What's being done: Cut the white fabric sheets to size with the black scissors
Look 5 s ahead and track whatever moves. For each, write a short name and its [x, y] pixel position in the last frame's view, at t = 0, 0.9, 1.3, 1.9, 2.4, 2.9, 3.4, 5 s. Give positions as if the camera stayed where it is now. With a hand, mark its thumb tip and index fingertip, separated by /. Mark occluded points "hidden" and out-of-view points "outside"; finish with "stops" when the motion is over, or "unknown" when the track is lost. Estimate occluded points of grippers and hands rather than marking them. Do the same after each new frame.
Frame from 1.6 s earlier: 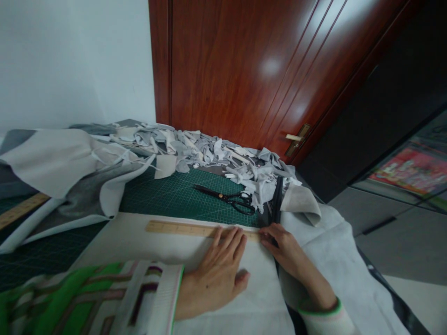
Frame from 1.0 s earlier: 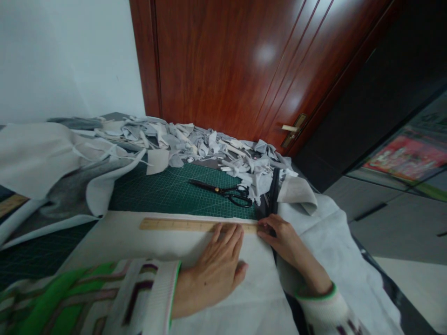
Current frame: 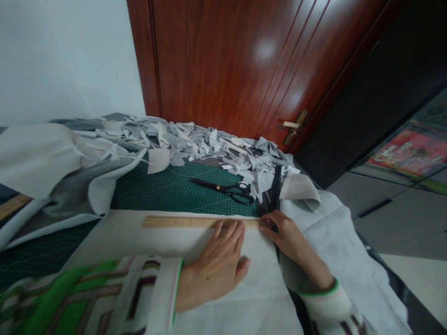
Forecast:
small pink tailor's chalk: hidden hidden hidden [268, 211] [244, 210] [236, 217] hidden hidden
right hand: [263, 225]/[260, 223] [263, 225]/[260, 223] [265, 226]/[261, 222] [271, 212]/[266, 214] [243, 209]/[243, 213] [237, 214]/[236, 217] [244, 214]/[242, 219] [275, 209]/[271, 213]

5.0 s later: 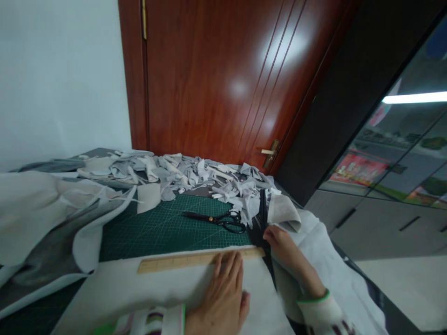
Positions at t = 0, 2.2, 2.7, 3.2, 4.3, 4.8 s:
short light wooden ruler: [203, 259] [190, 222] [187, 207] [183, 205] [190, 205] [190, 205]
black scissors: [215, 221] [215, 221] [215, 221] [215, 221] [220, 223] [236, 217]
left hand: [251, 297]/[246, 263] [259, 319]/[264, 302] unknown
right hand: [267, 235]/[264, 239] [209, 234]/[205, 236] [184, 208]/[184, 207] [199, 201]/[201, 202] [231, 235]/[235, 229] [238, 226]/[245, 232]

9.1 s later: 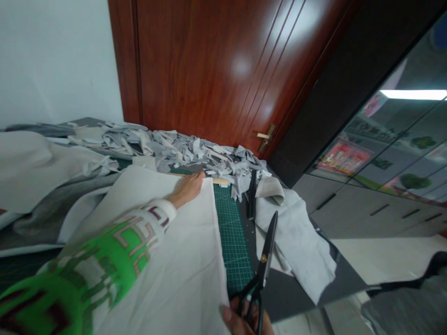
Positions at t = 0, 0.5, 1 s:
white fabric sheet: [164, 265] [140, 274] [146, 279]
left hand: [208, 185]/[207, 178] [204, 199]/[208, 190] outside

